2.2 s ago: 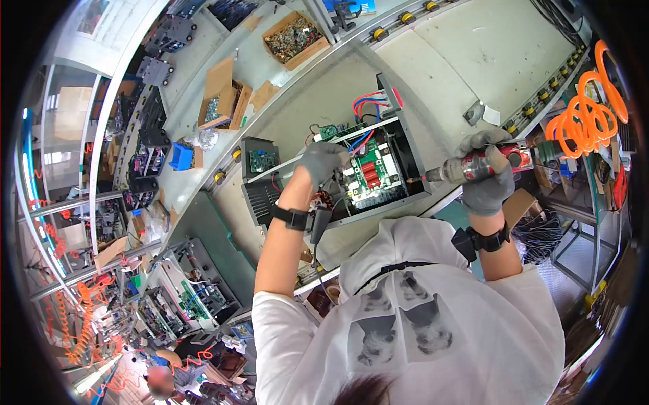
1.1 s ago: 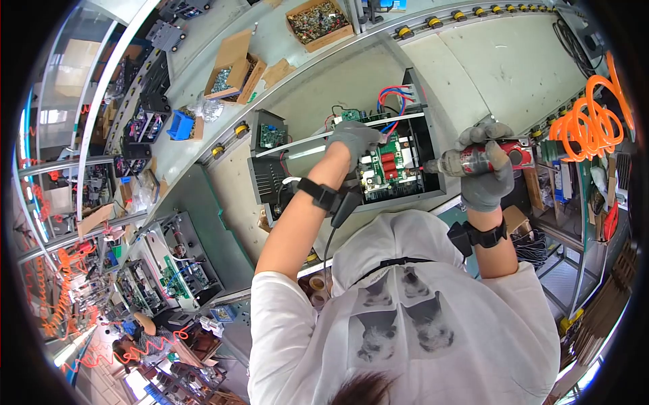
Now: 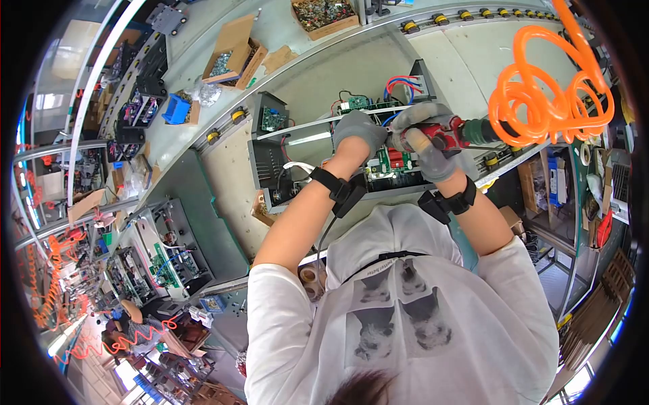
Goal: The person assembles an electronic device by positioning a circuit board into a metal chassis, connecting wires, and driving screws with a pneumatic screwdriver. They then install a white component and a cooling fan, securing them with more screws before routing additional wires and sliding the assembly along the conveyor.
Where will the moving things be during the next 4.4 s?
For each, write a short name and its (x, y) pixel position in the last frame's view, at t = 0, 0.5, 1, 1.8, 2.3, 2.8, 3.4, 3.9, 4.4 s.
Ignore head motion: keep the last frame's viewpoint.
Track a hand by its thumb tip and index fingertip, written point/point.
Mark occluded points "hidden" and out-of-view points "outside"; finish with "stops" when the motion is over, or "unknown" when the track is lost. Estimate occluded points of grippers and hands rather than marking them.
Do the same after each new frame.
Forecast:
red pneumatic screwdriver with orange hose: (436, 136) (424, 133) (421, 133) (406, 130) (400, 133) (471, 154) (489, 178) (511, 171) (519, 174)
left hand: (376, 131)/(371, 134) (378, 134)/(363, 128) (378, 130)/(365, 126) (374, 131)/(367, 121) (355, 154)/(361, 137) (377, 154)/(387, 156) (394, 158)/(404, 172) (411, 171)/(416, 184) (370, 126)/(392, 142)
right hand: (408, 137)/(411, 121) (392, 139)/(394, 124) (387, 140)/(388, 127) (375, 137)/(374, 128) (374, 141)/(374, 126) (483, 149)/(487, 122) (504, 175)/(509, 152) (526, 167)/(519, 145) (534, 170)/(529, 149)

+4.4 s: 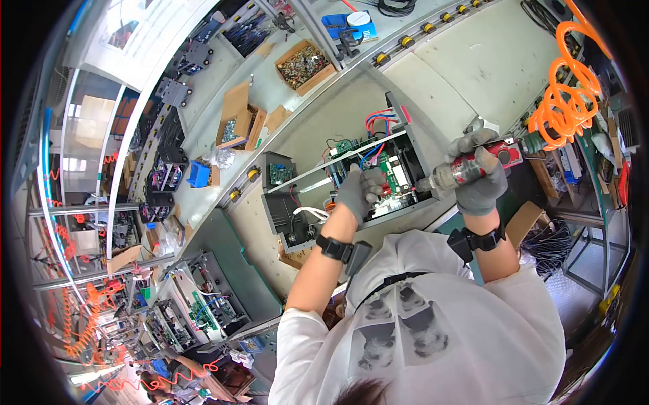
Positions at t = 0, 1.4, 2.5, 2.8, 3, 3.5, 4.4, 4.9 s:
red pneumatic screwdriver with orange hose: (473, 166) (442, 150) (411, 149) (397, 149) (396, 151) (396, 153) (394, 97) (403, 112)
metal chassis with circuit boards: (347, 185) (347, 185) (347, 185) (347, 185) (347, 185) (347, 185) (331, 184) (295, 184)
left hand: (354, 164)/(376, 172) (399, 176)/(385, 176) (384, 163)/(381, 166) (383, 160)/(375, 144) (384, 159)/(375, 138) (374, 160)/(363, 147) (276, 213)/(275, 213) (297, 242)/(283, 233)
right hand: (485, 157)/(476, 139) (422, 147)/(430, 133) (386, 163)/(388, 149) (374, 165)/(376, 152) (371, 166)/(375, 156) (371, 165)/(372, 152) (393, 114)/(399, 102) (398, 120)/(404, 98)

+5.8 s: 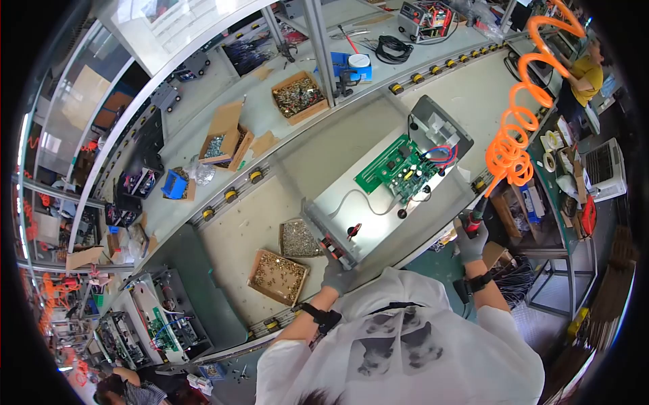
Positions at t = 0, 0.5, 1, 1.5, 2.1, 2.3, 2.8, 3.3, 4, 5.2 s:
red pneumatic screwdriver with orange hose: (473, 224) (481, 232) (400, 232) (359, 254) (365, 255) (366, 253) (385, 246) (404, 236) (436, 229) (457, 242)
metal chassis with circuit boards: (383, 184) (477, 146) stops
grey conveyor pallet: (350, 162) (455, 115) stops
metal chassis with circuit boards: (167, 322) (167, 322) (167, 322) (167, 322) (167, 322) (179, 313) (221, 290) (293, 244) (337, 226) (360, 206)
dark green conveyor pallet: (195, 296) (195, 296) (195, 299) (193, 295) (203, 288) (213, 277) (260, 257) (308, 227) (335, 212) (350, 189)
white circuit breaker: hidden hidden (195, 386) (195, 386) (195, 386) (195, 386) (195, 386) (195, 386) (195, 386) (336, 253)
left hand: (353, 267)/(344, 252) (383, 241)/(382, 216) (254, 323)/(239, 325) (240, 322)/(231, 328) (264, 317)/(242, 321) (278, 311)/(254, 314) (346, 286)/(331, 279) (315, 312)/(304, 306) (353, 298)/(342, 279) (317, 285)/(311, 256)
right hand: (457, 223)/(465, 214) (467, 229)/(475, 219) (389, 239)/(389, 225) (350, 269)/(350, 255) (355, 267)/(361, 253) (357, 266)/(366, 254) (376, 258)/(383, 246) (393, 251)/(394, 239) (419, 239)/(424, 227) (442, 248)/(447, 240)

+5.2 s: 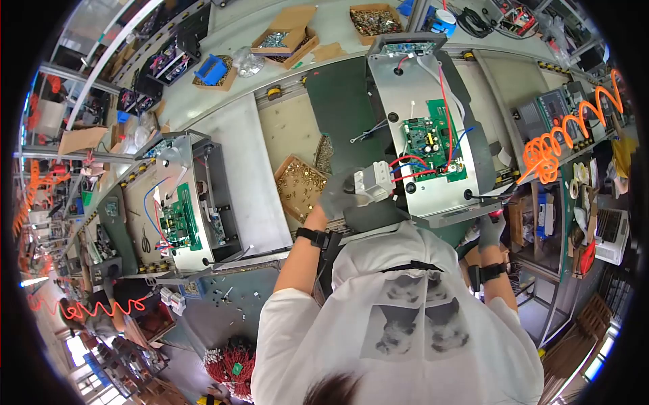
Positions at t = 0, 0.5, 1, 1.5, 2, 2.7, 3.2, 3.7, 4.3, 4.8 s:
red pneumatic screwdriver with orange hose: (496, 210) (493, 214) (496, 217) (500, 227) (497, 223) (490, 214) (483, 222) (492, 221) (506, 208) (499, 218)
white circuit breaker: (373, 183) (374, 174) (431, 139) (461, 179) (451, 195) (464, 197) (472, 205) (454, 212) (473, 205) (481, 200)
left hand: (364, 201)/(365, 169) (375, 211)/(379, 154) (444, 161)/(432, 107) (458, 194)/(473, 159) (448, 206)/(460, 180) (451, 207)/(460, 180) (448, 225)/(463, 186) (439, 227)/(457, 195) (459, 222)/(464, 192) (335, 195)/(323, 185)
right hand: (482, 211)/(488, 205) (479, 214)/(484, 212) (481, 216)/(489, 206) (487, 222)/(496, 217) (484, 219)/(492, 212) (476, 216)/(483, 198) (463, 225)/(476, 216) (473, 226)/(481, 217) (498, 212)/(499, 205) (510, 204)/(506, 200)

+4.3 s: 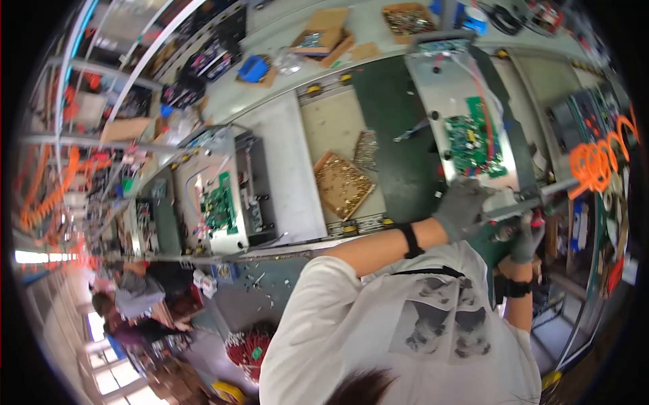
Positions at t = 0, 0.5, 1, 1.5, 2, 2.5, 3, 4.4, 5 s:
red pneumatic screwdriver with orange hose: (534, 211) (529, 221) (537, 220) (541, 224) (550, 224) (557, 224) (558, 220) (554, 293) (524, 309)
metal chassis with circuit boards: (225, 194) (225, 194) (225, 194) (191, 209) (183, 210) (187, 214) stops
off-white conveyor pallet: (274, 174) (274, 174) (260, 179) (229, 192) (219, 194) (224, 202) stops
left hand: (485, 220)/(492, 190) (368, 189)/(357, 179) (319, 225)/(298, 212) (277, 229)/(259, 221) (266, 226)/(246, 222) (287, 229)/(282, 225) (289, 226)/(288, 223) (448, 242)/(444, 227) (485, 294)/(485, 276)
right hand: (526, 213)/(528, 207) (540, 207)/(536, 203) (548, 208)/(544, 199) (556, 207)/(549, 200) (564, 206)/(558, 201) (565, 209)/(562, 210) (565, 209)/(559, 202) (560, 301)/(561, 265) (521, 326)/(519, 313)

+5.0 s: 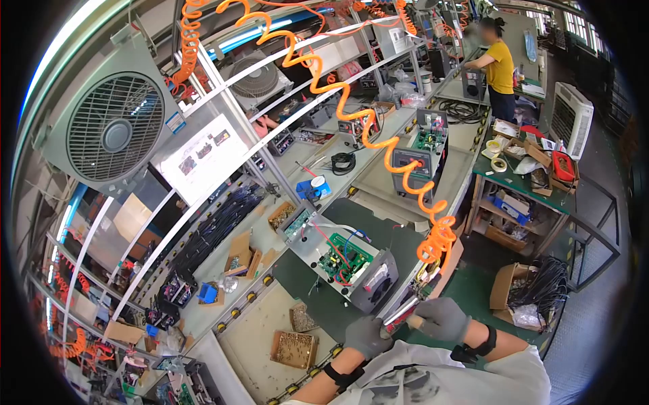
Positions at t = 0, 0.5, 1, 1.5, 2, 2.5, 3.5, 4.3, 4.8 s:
red pneumatic screwdriver with orange hose: (404, 315) (396, 344) (391, 338) (386, 333) (400, 336) (410, 341) (408, 345) (415, 340) (430, 326)
left hand: (390, 335)/(381, 326) (383, 353)/(376, 342) (271, 360)/(244, 334) outside (334, 333)/(339, 329) (354, 320)/(360, 318) (356, 327)/(358, 324) (367, 313)/(367, 309) (362, 291)/(362, 272)
right hand: (411, 324)/(414, 320) (398, 356)/(400, 345) (388, 342)/(392, 337) (386, 344)/(390, 341) (401, 334)/(400, 341) (417, 347)/(415, 349) (413, 350)/(418, 351) (417, 345)/(416, 345) (422, 320)/(420, 323)

